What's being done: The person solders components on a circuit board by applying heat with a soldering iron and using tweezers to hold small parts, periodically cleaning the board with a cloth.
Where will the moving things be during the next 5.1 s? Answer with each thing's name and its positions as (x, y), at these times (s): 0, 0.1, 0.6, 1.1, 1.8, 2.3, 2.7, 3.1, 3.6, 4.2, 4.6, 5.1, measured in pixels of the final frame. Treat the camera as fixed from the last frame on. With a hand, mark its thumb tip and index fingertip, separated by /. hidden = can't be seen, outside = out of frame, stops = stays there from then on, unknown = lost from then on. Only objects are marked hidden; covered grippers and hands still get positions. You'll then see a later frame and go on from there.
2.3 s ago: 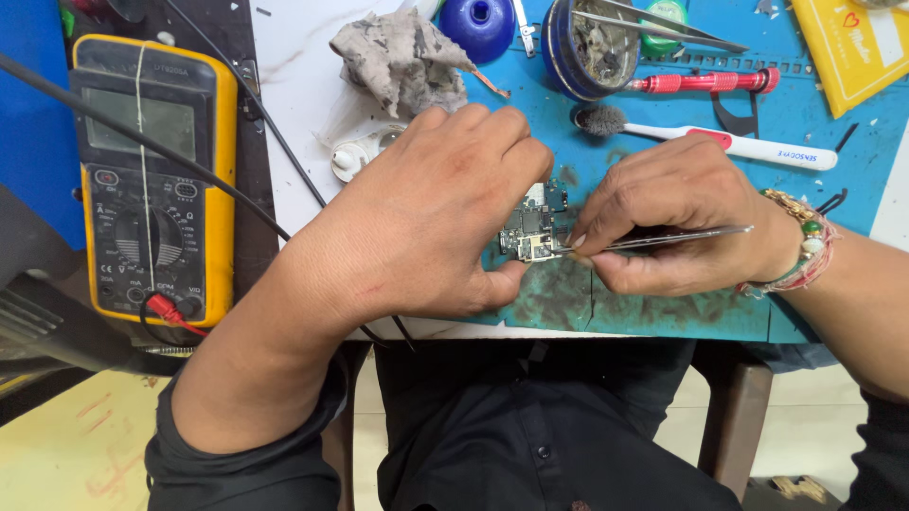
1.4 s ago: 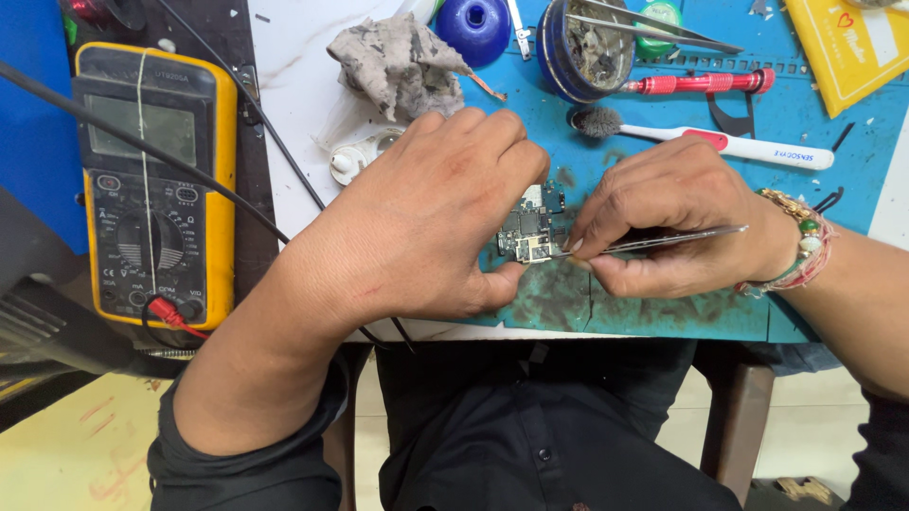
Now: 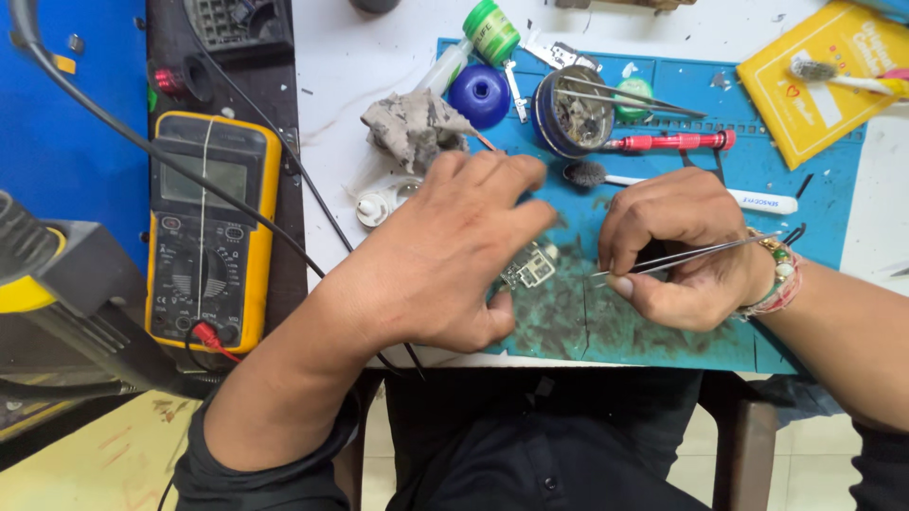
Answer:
small phone circuit board: (523, 267) (519, 254) (514, 249) (517, 250) (519, 259) stops
curved metal tweezers: (679, 257) (679, 249) (646, 221) (639, 243) (617, 236) (620, 234) (609, 237) stops
left hand: (500, 296)/(538, 222) (509, 294)/(502, 223) (521, 277)/(500, 202) (523, 283)/(493, 213) (510, 304)/(490, 222) (512, 300)/(494, 221) (511, 303)/(489, 226) (510, 305)/(488, 227) (507, 299)/(481, 224) (509, 298)/(482, 224) (508, 300)/(484, 225) (514, 293)/(489, 222)
right hand: (621, 278)/(632, 271) (609, 264)/(624, 259) (581, 228)/(589, 198) (584, 248)/(580, 235) (576, 243)/(566, 221) (579, 242)/(570, 228) (575, 247)/(560, 231) (576, 248)/(560, 229) (577, 245)/(561, 229) (574, 250)/(560, 231) (571, 251)/(558, 232) (570, 254)/(565, 228)

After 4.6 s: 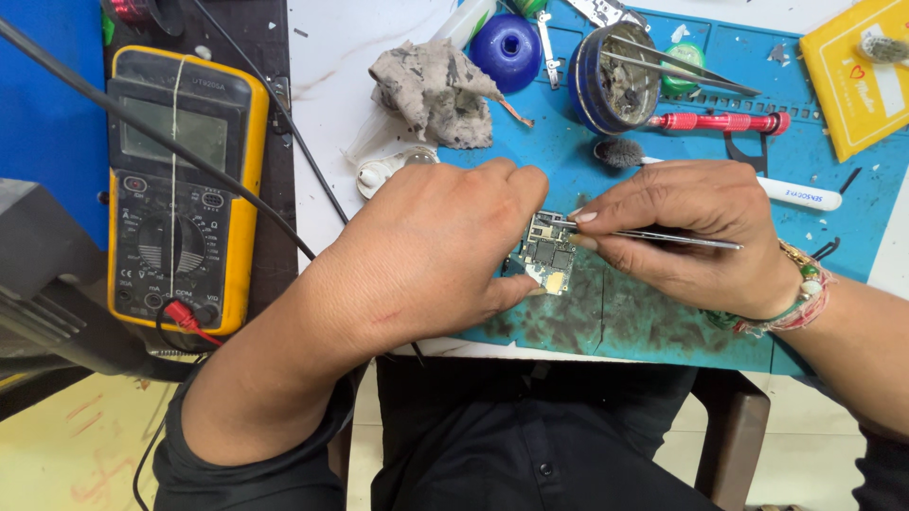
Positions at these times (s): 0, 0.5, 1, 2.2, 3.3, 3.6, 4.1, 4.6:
curved metal tweezers: (646, 234) (650, 231) (713, 216) (847, 200) (822, 176) (830, 181) (835, 175) (834, 174)
white and green flux syringe: (459, 27) (459, 27) (459, 27) (613, 134) (616, 140) (617, 145) (622, 141) (626, 140)
left hand: (530, 294)/(511, 210) (538, 287)/(517, 208) (540, 87)/(513, 69) (634, 171)/(639, 107) (638, 178)/(644, 128) (627, 188)/(633, 137) (643, 183)/(651, 133) (647, 182)/(650, 139)
right hand: (602, 243)/(591, 222) (601, 247)/(600, 218) (658, 214)/(672, 187) (787, 207)/(836, 154) (770, 187)/(803, 159) (795, 197)/(817, 160) stops

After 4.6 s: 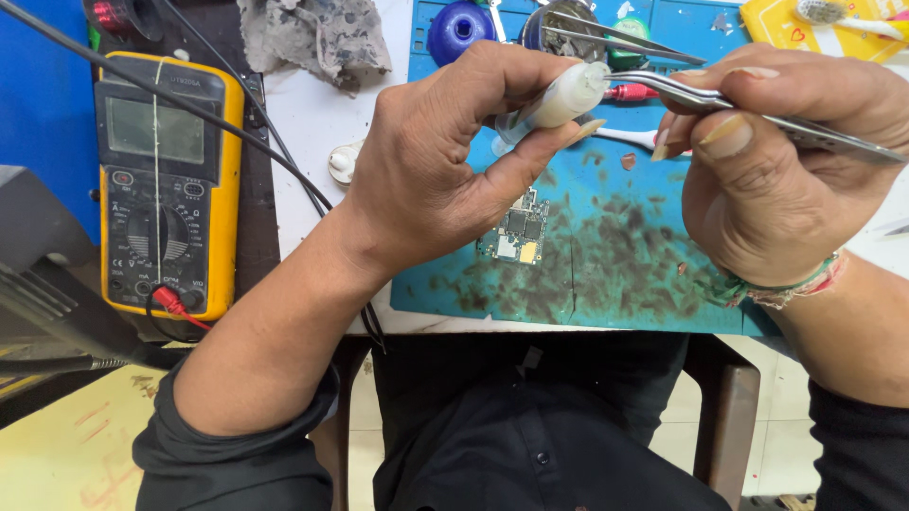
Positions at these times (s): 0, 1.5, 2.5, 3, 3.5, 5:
curved metal tweezers: (753, 114) (612, 188) (598, 196) stops
white and green flux syringe: (558, 101) (391, 118) stops
left hand: (576, 135)/(568, 89) (481, 265)/(463, 188) (486, 266)/(460, 193) stops
right hand: (722, 138)/(736, 100) (566, 206)/(560, 189) (561, 212)/(551, 193) stops

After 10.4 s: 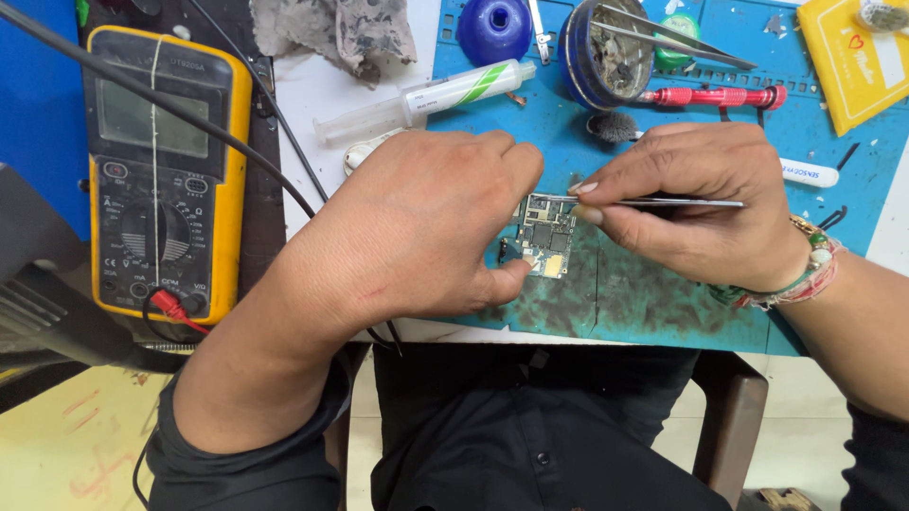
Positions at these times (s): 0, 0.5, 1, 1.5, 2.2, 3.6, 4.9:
small phone circuit board: (543, 236) (544, 236) (543, 236) (543, 237) (539, 241) (561, 293) (561, 293)
curved metal tweezers: (643, 202) (647, 202) (643, 204) (640, 208) (704, 190) (596, 208) (596, 208)
left hand: (524, 266)/(503, 190) (523, 268)/(503, 192) (525, 268)/(504, 192) (522, 269)/(501, 194) (542, 256)/(519, 182) (719, 470)/(774, 468) (313, 34)/(308, 22)
right hand: (603, 217)/(590, 194) (606, 218)/(594, 194) (606, 218)/(591, 195) (604, 221)/(590, 197) (640, 183)/(649, 151) (609, 330)/(654, 338) unknown

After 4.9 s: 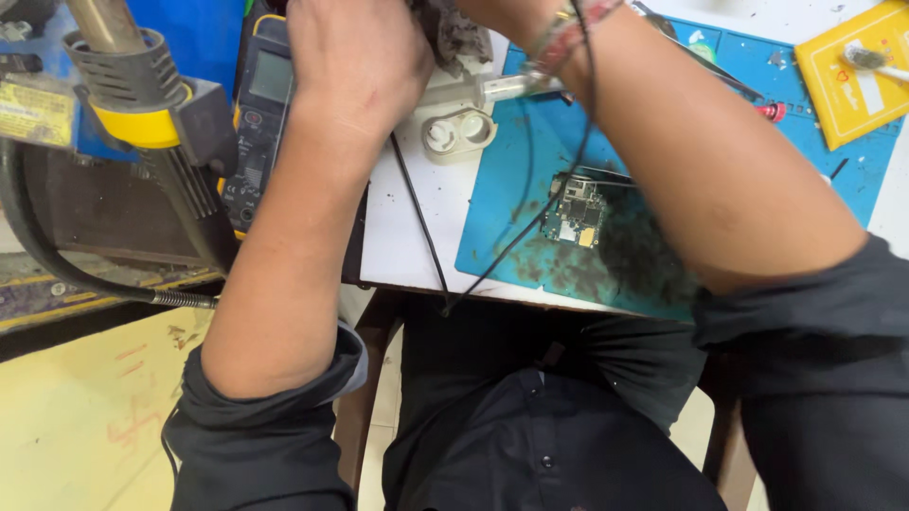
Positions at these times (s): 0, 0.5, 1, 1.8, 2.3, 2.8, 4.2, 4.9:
small phone circuit board: (574, 212) (574, 212) (574, 212) (554, 183) (553, 188) stops
gray-handled soldering iron: hidden hidden (805, 90) (714, 244) (712, 236) (710, 229) stops
left hand: (397, 23)/(395, 15) (388, 24)/(391, 27) (365, 50)/(362, 23) (536, 218)/(532, 143) (533, 242)/(532, 159) stops

